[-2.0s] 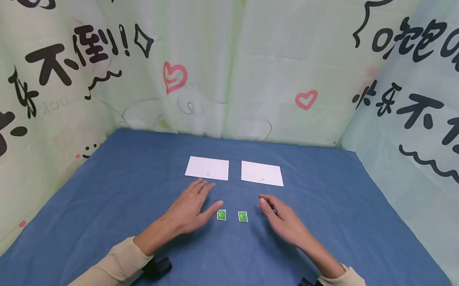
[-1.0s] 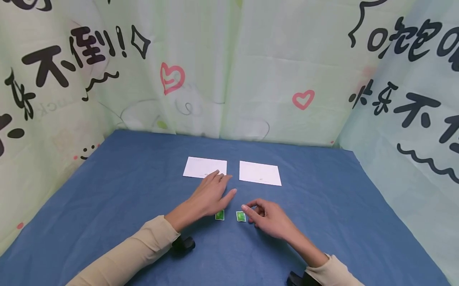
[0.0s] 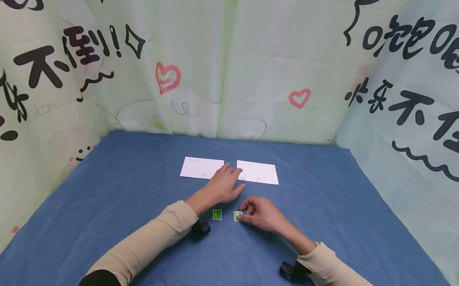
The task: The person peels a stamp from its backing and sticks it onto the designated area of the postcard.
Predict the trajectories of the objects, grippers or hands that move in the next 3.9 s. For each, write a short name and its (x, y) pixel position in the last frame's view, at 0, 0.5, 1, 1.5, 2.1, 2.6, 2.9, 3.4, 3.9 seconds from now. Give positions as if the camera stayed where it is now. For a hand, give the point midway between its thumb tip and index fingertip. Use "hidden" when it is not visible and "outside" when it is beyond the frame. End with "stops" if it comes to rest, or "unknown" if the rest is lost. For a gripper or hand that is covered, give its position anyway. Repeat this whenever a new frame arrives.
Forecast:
green postage stamp: (238, 216) (238, 216) (238, 216) (238, 216) (241, 213) (245, 209) (245, 208) (243, 203) (239, 199)
left hand: (248, 177) (249, 178) (247, 181) (247, 182) (246, 185) (245, 187) (243, 195) (240, 203) (244, 204)
right hand: (245, 213) (245, 213) (246, 212) (246, 212) (250, 209) (255, 207) (254, 209) (252, 207) (249, 205)

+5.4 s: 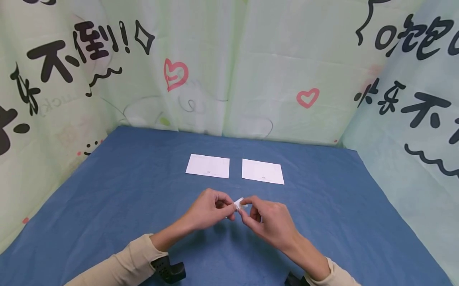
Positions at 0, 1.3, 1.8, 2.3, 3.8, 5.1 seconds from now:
green postage stamp: (237, 205) (235, 209) (238, 214) (241, 213) (264, 186) (277, 173)
white stamp backing paper: (240, 202) (243, 234) stops
left hand: (243, 209) (237, 212) (240, 216) (243, 217) (255, 183) (255, 170)
right hand: (248, 208) (258, 210) (248, 220) (253, 216) (272, 186) (285, 173)

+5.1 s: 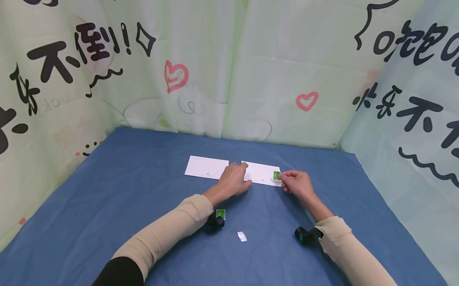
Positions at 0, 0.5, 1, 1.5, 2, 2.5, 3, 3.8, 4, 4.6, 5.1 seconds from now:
right hand: (285, 175) (286, 173) (286, 171) (285, 172) (285, 173) (285, 174) (286, 170) (275, 172) stops

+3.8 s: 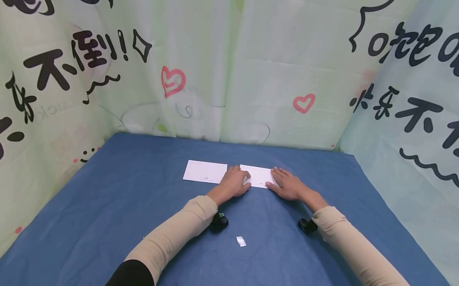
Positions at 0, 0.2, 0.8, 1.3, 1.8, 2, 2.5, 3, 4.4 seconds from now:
left hand: (256, 179) (256, 179) (255, 179) (255, 179) (256, 179) (256, 176) (254, 176) (240, 184) (203, 178)
right hand: (274, 176) (274, 176) (273, 176) (273, 178) (275, 177) (279, 174) (286, 174) (279, 180) (233, 201)

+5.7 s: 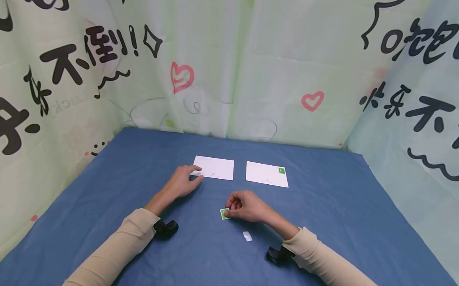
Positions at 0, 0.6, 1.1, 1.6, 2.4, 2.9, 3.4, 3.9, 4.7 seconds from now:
green postage stamp: (224, 214) (225, 213) (229, 211) (231, 205) (229, 207) (230, 207) (227, 210) stops
white stamp backing paper: hidden hidden hidden hidden hidden hidden (232, 211) (231, 210) (233, 225)
left hand: (209, 172) (210, 174) (215, 190) (228, 207) (237, 209) (235, 210) (234, 213) (232, 214) (228, 212)
right hand: (233, 210) (234, 209) (238, 209) (241, 208) (238, 213) (237, 215) (236, 212) (238, 212) (245, 211)

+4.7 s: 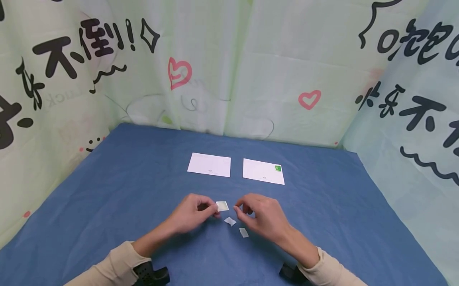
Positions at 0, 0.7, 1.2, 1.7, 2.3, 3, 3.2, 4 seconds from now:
green postage stamp: (222, 206) (225, 211) (228, 211) (229, 202) (233, 191) (232, 175) (232, 169) (230, 160)
left hand: (225, 209) (229, 214) (231, 213) (220, 198) (205, 179) (204, 170) (203, 168) (200, 164)
right hand: (242, 208) (237, 215) (239, 211) (240, 203) (242, 192) (241, 177) (241, 171) (239, 162)

